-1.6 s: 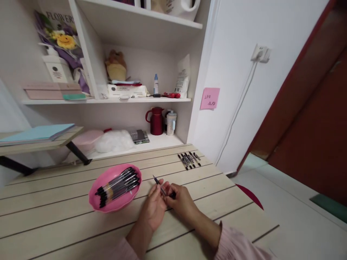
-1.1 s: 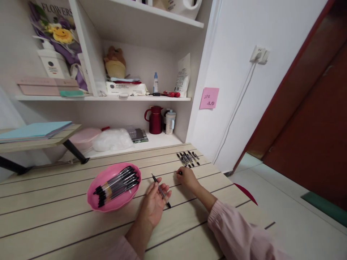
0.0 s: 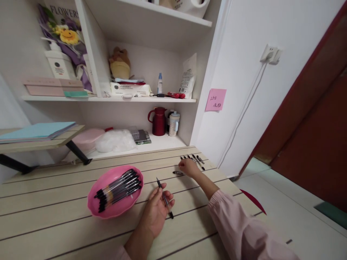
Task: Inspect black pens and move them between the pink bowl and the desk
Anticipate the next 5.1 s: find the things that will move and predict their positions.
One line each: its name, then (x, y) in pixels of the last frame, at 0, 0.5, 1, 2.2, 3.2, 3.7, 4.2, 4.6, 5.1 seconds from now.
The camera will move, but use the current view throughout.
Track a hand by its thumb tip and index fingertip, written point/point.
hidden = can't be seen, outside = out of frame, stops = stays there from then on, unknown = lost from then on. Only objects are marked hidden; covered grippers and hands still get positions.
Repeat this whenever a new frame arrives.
black pen with clear barrel: (165, 198) (165, 199) hidden (165, 198) (165, 198) (168, 185) (181, 169) (183, 166) (183, 166)
clear and black pen cap: (178, 173) (180, 164) (181, 163) (182, 164) (182, 164) (182, 164) hidden hidden hidden
right hand: (181, 167)/(180, 167) (183, 167)/(185, 166) (183, 166)/(185, 164) (187, 177)/(186, 179) (184, 175)/(186, 179) (178, 197)/(178, 200) (187, 175)/(186, 174) stops

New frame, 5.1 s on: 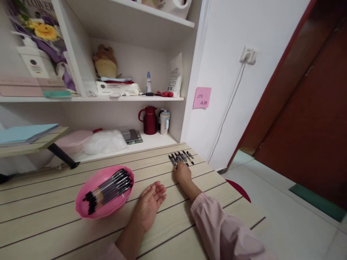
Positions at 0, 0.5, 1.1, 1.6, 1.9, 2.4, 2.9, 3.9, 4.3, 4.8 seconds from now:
black pen with clear barrel: hidden hidden hidden hidden hidden hidden (153, 203) (156, 207) (154, 186) (153, 190)
clear and black pen cap: hidden hidden hidden hidden hidden hidden (159, 177) (168, 181) hidden hidden
left hand: (156, 187)/(158, 183) (157, 188)/(158, 183) (158, 190)/(158, 185) (158, 190)/(159, 185) (162, 193)/(162, 188) (109, 191)/(109, 190) (159, 191)/(155, 192) (161, 195)/(160, 196) (159, 181)/(158, 182) (157, 179)/(159, 181)
right hand: (177, 168)/(177, 168) (176, 171)/(178, 170) (183, 181)/(179, 179) (183, 179)/(179, 177) (182, 180)/(178, 179) (179, 181)/(177, 182) (160, 175)/(154, 178) (158, 180)/(161, 185) (157, 169)/(160, 174) (159, 167)/(158, 171)

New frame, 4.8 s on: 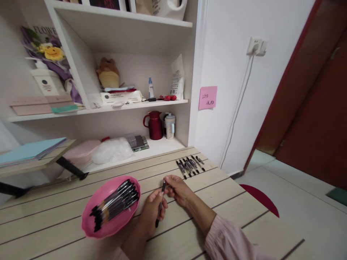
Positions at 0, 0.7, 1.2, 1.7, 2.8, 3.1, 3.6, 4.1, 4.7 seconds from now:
clear and black pen cap: hidden (174, 186) (168, 189) (164, 187) (177, 168) stops
left hand: (165, 191)/(167, 192) (165, 193)/(165, 200) (167, 194)/(165, 198) (166, 193)/(164, 194) stops
right hand: (166, 178)/(165, 181) (171, 174)/(171, 173) (172, 173)/(172, 172) (165, 190)/(167, 197) (181, 167)/(181, 168) (184, 172)/(182, 173) (184, 175)/(181, 176) (181, 174)/(181, 175) (176, 170)/(180, 170)

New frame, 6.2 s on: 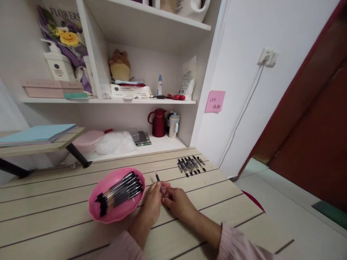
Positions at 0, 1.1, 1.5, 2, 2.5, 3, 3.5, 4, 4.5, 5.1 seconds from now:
black pen with clear barrel: (162, 189) (189, 186) (185, 183) (177, 167) stops
black pen with clear barrel: hidden hidden hidden hidden hidden hidden hidden hidden (160, 201) (171, 218)
clear and black pen cap: hidden hidden hidden hidden hidden hidden hidden hidden (167, 179) (174, 195)
left hand: (163, 183)/(166, 184) (162, 181)/(166, 183) (162, 182)/(166, 183) (162, 182)/(166, 183) (163, 182)/(166, 184) (163, 182)/(167, 183) (167, 183)/(166, 180) (123, 193)/(123, 192) (165, 195)/(160, 197) (181, 212)/(180, 208)
right hand: (164, 201)/(165, 204) (193, 191)/(193, 196) (190, 188)/(189, 191) (182, 173)/(180, 173) (184, 173)/(181, 172) (181, 173)/(181, 173) (178, 188)/(179, 189) (177, 190)/(177, 193) (173, 179)/(166, 186) (175, 180)/(171, 190)

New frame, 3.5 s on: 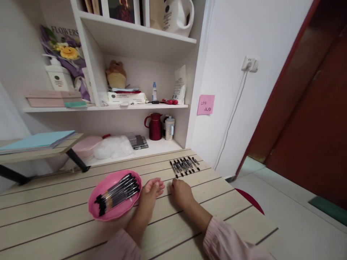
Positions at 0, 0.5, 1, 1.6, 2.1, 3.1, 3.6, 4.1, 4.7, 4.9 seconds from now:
black pen with clear barrel: hidden hidden (155, 198) (165, 214) (163, 211) (162, 211) (162, 213) (159, 196) (155, 197) (154, 197)
clear and black pen cap: hidden hidden (161, 178) (168, 193) (175, 190) hidden hidden (168, 189) (161, 184) (161, 184)
left hand: (161, 182)/(161, 180) (120, 193)/(121, 193) (159, 193)/(155, 195) (174, 207)/(174, 204) (170, 204)/(168, 197) (168, 201)/(169, 200) (168, 202)/(169, 201) (168, 194)/(165, 191) (163, 187)/(161, 193) (161, 186)/(161, 190)
right hand: (173, 187)/(174, 189) (172, 189)/(173, 192) (167, 178)/(161, 185) (169, 178)/(166, 188) (171, 177)/(170, 184) (167, 182)/(166, 188) (168, 184)/(166, 186) (170, 182)/(169, 183) (162, 188)/(166, 192) (162, 185)/(167, 190)

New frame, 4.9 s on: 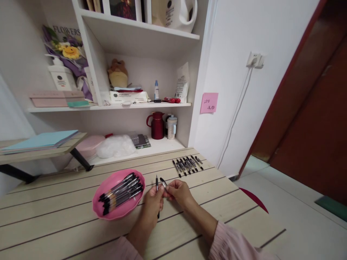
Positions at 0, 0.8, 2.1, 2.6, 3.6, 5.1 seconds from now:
black pen with clear barrel: (158, 196) (158, 197) (158, 198) (158, 197) (159, 197) (162, 183)
clear and black pen cap: (164, 183) (172, 167) (170, 169) (170, 167) (174, 169) (175, 168)
left hand: (165, 186)/(165, 189) (164, 187)/(165, 189) (164, 187)/(166, 189) (164, 187)/(166, 189) (165, 187)/(166, 189) (154, 183)/(159, 182)
right hand: (165, 184)/(170, 189) (175, 169)/(175, 168) (177, 174)/(177, 174) (172, 169)/(175, 169) (180, 167)/(181, 169) (167, 195)/(168, 199)

